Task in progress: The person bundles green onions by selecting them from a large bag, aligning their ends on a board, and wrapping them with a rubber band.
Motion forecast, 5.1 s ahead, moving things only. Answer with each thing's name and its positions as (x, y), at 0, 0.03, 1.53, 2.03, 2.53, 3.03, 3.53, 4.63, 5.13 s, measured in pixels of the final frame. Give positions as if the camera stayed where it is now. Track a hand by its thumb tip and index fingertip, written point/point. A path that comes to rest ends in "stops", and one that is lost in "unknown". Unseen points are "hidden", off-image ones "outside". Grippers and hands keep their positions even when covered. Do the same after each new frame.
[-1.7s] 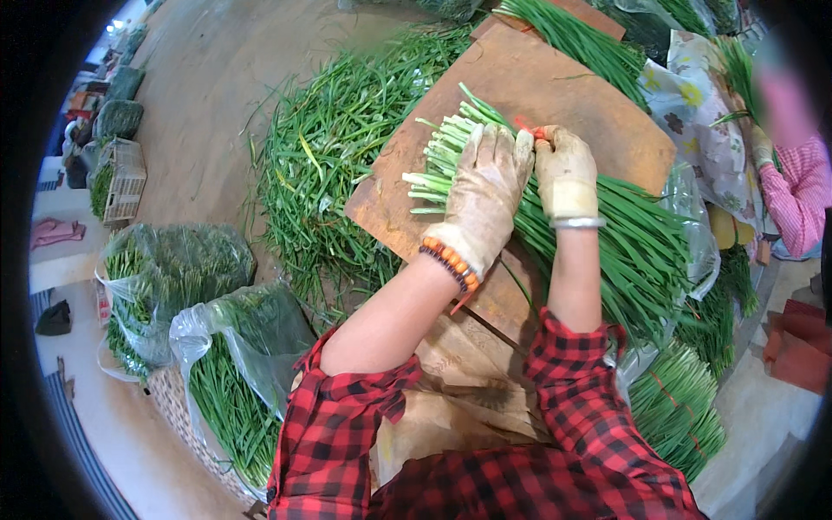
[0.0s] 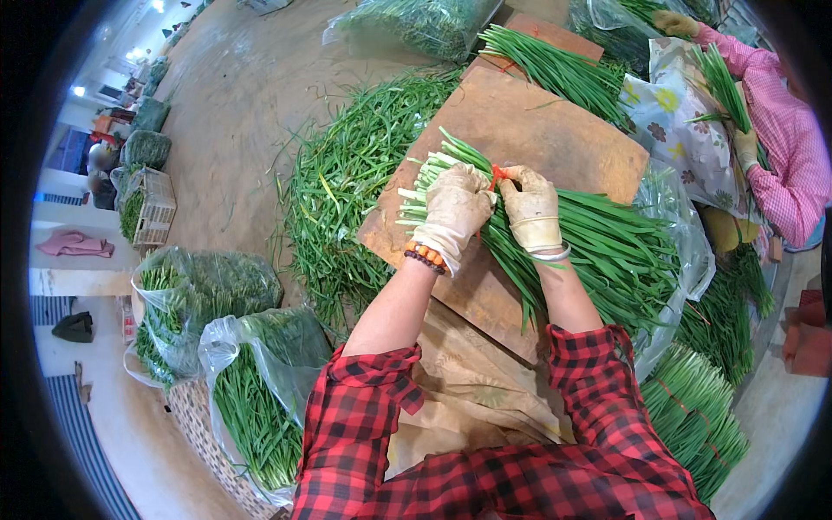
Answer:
bunch of green onions: (546, 231) (546, 231) (535, 222) (537, 254) (551, 238) (463, 68) (518, 200) (526, 201) (525, 195)
red rubber band: (497, 175) (497, 175) (495, 205) (492, 200) (489, 196) (486, 193) (498, 192) (493, 191) (489, 198)
left hand: (488, 194)/(480, 191) (487, 194)/(479, 192) (481, 245)/(489, 236) (510, 195)/(487, 170) (557, 208)/(521, 220) (420, 140)/(426, 127) (379, 160)/(407, 158) (422, 220)/(436, 226) (489, 255)/(467, 165)
right hand: (503, 179)/(502, 173) (503, 180)/(501, 173) (491, 260)/(467, 247) (478, 283)/(469, 280) (510, 267)/(510, 244) (517, 209)/(514, 191) (508, 214)/(515, 236) (523, 189)/(510, 207) (499, 186)/(499, 199)

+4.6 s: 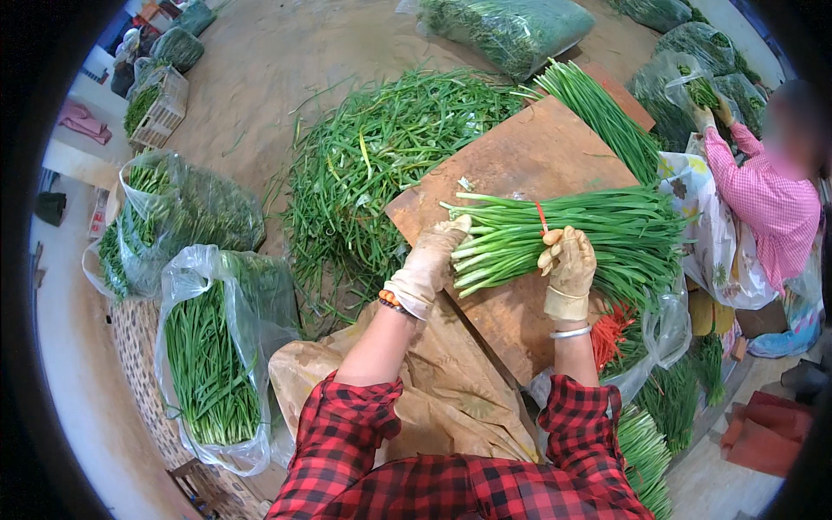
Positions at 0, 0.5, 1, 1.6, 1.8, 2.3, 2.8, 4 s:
bunch of green onions: (569, 237) (574, 232) (583, 231) (585, 228) (582, 234) (585, 233) (599, 243) (206, 511)
red rubber band: (542, 217) (540, 222) (537, 220) (534, 261) (533, 272) (546, 281) (556, 302) (258, 519)
left hand: (466, 219)/(476, 229) (517, 274)/(537, 185) (536, 254)/(525, 224) (525, 241)/(533, 192) (537, 268)/(532, 193) (521, 247)/(533, 200) (536, 273)/(547, 217) outside/(212, 510)
right hand: (571, 226)/(552, 237) (556, 216)/(547, 226) (547, 212)/(549, 202) (546, 264)/(544, 260) (524, 312)/(526, 309) (630, 256)/(640, 238) (529, 372)/(527, 344) (303, 517)/(230, 474)

